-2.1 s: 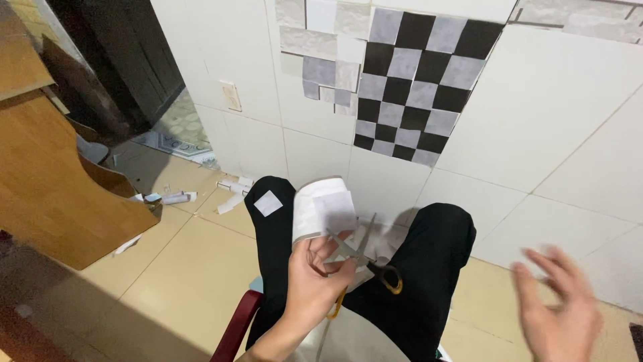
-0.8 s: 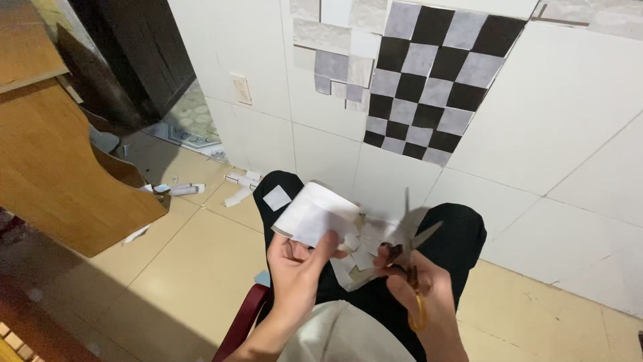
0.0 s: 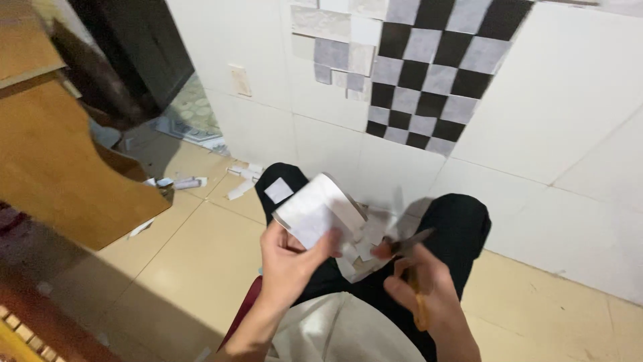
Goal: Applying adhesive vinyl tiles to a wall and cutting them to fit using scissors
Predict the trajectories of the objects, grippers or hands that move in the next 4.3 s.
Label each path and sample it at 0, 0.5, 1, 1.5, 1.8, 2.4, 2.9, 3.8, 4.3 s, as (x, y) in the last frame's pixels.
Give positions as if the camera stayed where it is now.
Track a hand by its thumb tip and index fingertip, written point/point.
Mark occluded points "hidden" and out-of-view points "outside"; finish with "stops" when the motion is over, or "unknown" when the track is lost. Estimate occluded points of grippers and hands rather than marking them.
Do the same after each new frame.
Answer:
scissors with yellow and black handles: (408, 261) (371, 287) (368, 282) (368, 281) (371, 279) (369, 280) stops
left hand: (337, 235)/(321, 214) (331, 240)/(313, 221) (335, 241)/(320, 227) (341, 245)/(329, 225) (337, 244)/(321, 246) (343, 252)/(333, 229) (343, 252)/(332, 227) (341, 249)/(328, 223) (341, 248)/(328, 215)
right hand: (385, 278)/(381, 254) (352, 305)/(351, 290) (354, 298)/(357, 290) (353, 297)/(357, 288) (356, 296)/(359, 288) (356, 299)/(359, 292) (353, 300)/(357, 292) (353, 297)/(370, 300) (353, 296)/(373, 302)

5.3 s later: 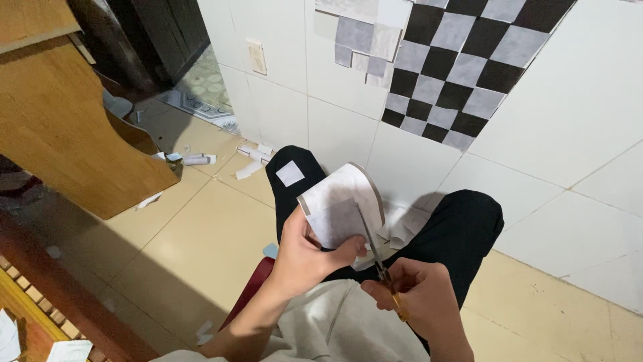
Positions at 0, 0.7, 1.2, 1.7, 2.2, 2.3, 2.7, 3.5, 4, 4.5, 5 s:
marbled vinyl sheet with gray border: (341, 205) (348, 208) (324, 194) (342, 205) (341, 205) (345, 206) (349, 207) stops
left hand: (362, 240)/(350, 206) (363, 243)/(354, 208) (346, 226)/(327, 205) (360, 240)/(352, 214) (359, 242)/(353, 199) (362, 242)/(355, 203) (366, 244)/(358, 206) (369, 245)/(361, 216) (370, 239)/(356, 226) (368, 241)/(356, 210) (366, 236)/(365, 217)

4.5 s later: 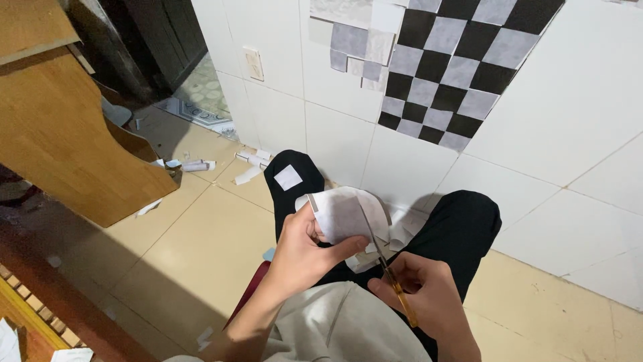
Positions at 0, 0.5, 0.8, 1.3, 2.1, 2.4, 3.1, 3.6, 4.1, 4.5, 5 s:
scissors with yellow and black handles: (385, 265) (388, 268) (388, 268) (389, 268) (390, 267) (389, 267) (470, 248) (471, 266) (510, 277) (474, 262) (386, 267)
marbled vinyl sheet with gray border: (347, 213) (346, 212) (347, 212) (347, 212) (351, 217) (352, 217) (379, 219) (398, 237) (405, 243) (390, 224) (321, 194)
left hand: (365, 241)/(353, 211) (362, 236)/(362, 218) (363, 235)/(360, 221) (363, 235)/(361, 219) (364, 239)/(362, 216) (364, 238)/(362, 213) (384, 262)/(388, 243) (403, 273)/(405, 280) (385, 278)/(383, 262) (382, 248)/(384, 206) (338, 222)/(316, 180)
right hand: (369, 285)/(390, 290) (372, 290)/(393, 294) (374, 289)/(402, 295) (376, 288)/(407, 297) (374, 285)/(410, 298) (372, 287)/(409, 295) (419, 254)/(431, 239) (415, 255)/(435, 254) (448, 255)/(475, 259) (417, 258)/(436, 257) (363, 283)/(372, 279)

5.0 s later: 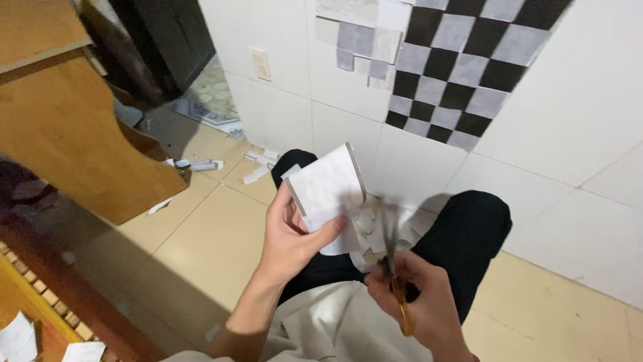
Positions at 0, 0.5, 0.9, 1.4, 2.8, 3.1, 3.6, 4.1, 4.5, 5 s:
scissors with yellow and black handles: (392, 266) (375, 281) (385, 277) (385, 271) (399, 300) (396, 303) (392, 305) stops
marbled vinyl sheet with gray border: (327, 193) (337, 204) (356, 216) (356, 215) (373, 222) (377, 224) (387, 250) stops
left hand: (343, 221)/(321, 179) (347, 239)/(330, 187) (366, 251)/(351, 211) (368, 251)/(352, 211) (341, 221)/(320, 218) (341, 251)/(322, 219) (344, 275)/(338, 237) (344, 281)/(338, 241) (346, 285)/(334, 240) (346, 284)/(341, 244)
right hand: (369, 282)/(378, 279) (360, 303)/(385, 303) (365, 294)/(376, 293) (362, 292)/(387, 297) (386, 328)/(414, 323) (383, 326)/(412, 322) (382, 332)/(411, 325) stops

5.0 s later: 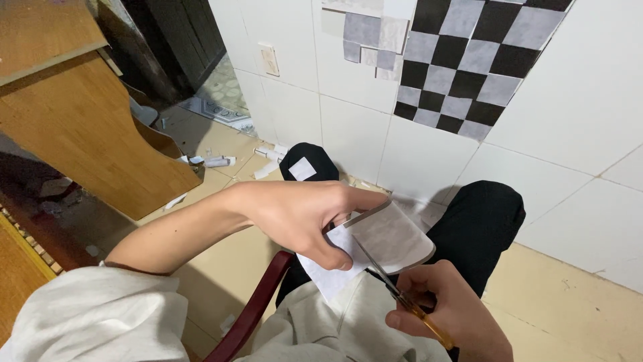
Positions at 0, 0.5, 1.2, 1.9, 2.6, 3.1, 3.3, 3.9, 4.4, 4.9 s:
scissors with yellow and black handles: (397, 293) (398, 292) (398, 288) (399, 288) (397, 286) (397, 285) (397, 285) (395, 285) (396, 283) (400, 268)
marbled vinyl sheet with gray border: (390, 236) (390, 235) (390, 233) (392, 236) (397, 241) (400, 241) (401, 240) (402, 245) (401, 243) (321, 134)
pale lavender vinyl square: hidden hidden hidden hidden hidden hidden hidden hidden (335, 285) (300, 200)
left hand: (347, 267)/(341, 227) (349, 266)/(346, 227) (350, 263)/(346, 226) (351, 266)/(355, 237) (355, 271)/(376, 249) (353, 271)/(357, 236) (353, 271)/(351, 233) (357, 284)/(362, 243) (352, 287)/(382, 250) (306, 199)/(322, 129)
right hand: (384, 320)/(418, 313) (387, 318)/(422, 311) (387, 313)/(426, 310) (384, 315)/(426, 308) (387, 313)/(423, 311) (385, 313)/(426, 310) (390, 314)/(426, 309) (385, 314)/(426, 304) (385, 316)/(422, 307) (388, 302)/(403, 238)

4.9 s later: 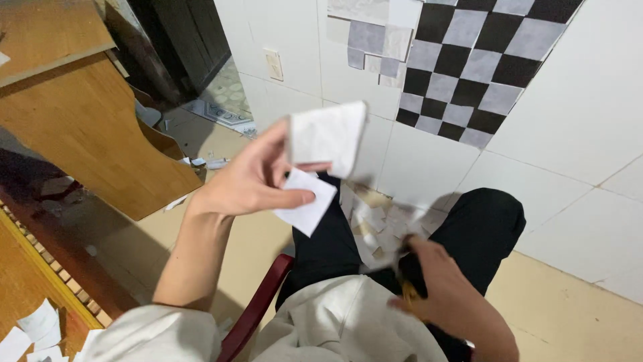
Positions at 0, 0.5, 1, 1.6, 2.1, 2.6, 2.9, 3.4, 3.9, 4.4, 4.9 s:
scissors with yellow and black handles: (400, 274) (355, 241) (375, 247) stops
marbled vinyl sheet with gray border: (328, 138) (290, 132) (299, 140) (336, 151) (410, 213) (429, 227) (472, 248) (479, 245) (477, 251) (477, 251) hidden
pale lavender vinyl square: (305, 202) (311, 185) (321, 189) (414, 223) (513, 178) (481, 187) (520, 224) (550, 232) (580, 233) (489, 206) (450, 233)
left hand: (312, 201)/(328, 133) (296, 189)/(282, 128) (306, 203)/(288, 137) (356, 213)/(339, 153) (401, 257)/(407, 202) (410, 271)/(410, 245) (452, 282)/(447, 252) (422, 258)/(417, 226) (383, 262)/(379, 254) (386, 259)/(392, 248) (424, 222)/(435, 220)
right hand: (389, 306)/(405, 243) (345, 259)/(343, 253) (371, 228)/(369, 225) (433, 243)/(435, 243) (436, 235)/(504, 200) (457, 252)/(489, 201) (486, 262)/(517, 228) (486, 256)/(540, 236) (505, 246)/(571, 242) (488, 220)/(500, 212) (452, 245)/(465, 226)

